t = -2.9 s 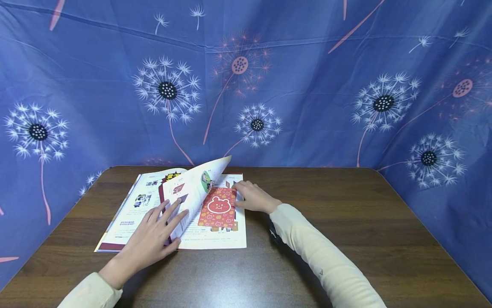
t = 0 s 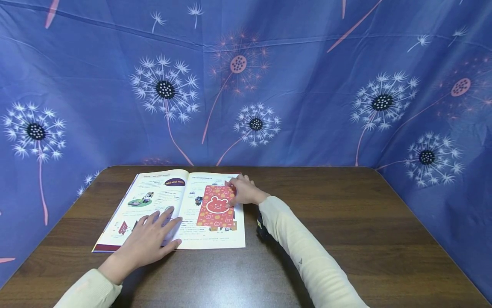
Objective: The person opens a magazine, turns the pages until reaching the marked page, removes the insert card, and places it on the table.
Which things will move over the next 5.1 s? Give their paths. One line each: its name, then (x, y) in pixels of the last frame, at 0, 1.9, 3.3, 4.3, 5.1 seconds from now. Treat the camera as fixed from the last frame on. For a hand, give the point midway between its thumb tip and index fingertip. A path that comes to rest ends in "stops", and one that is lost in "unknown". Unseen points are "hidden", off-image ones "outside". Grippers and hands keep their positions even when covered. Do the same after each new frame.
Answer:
red card with bear drawing: (217, 205) (219, 202) (246, 200) (269, 201) hidden
right hand: (230, 198) (233, 187) (259, 187) (282, 188) unknown

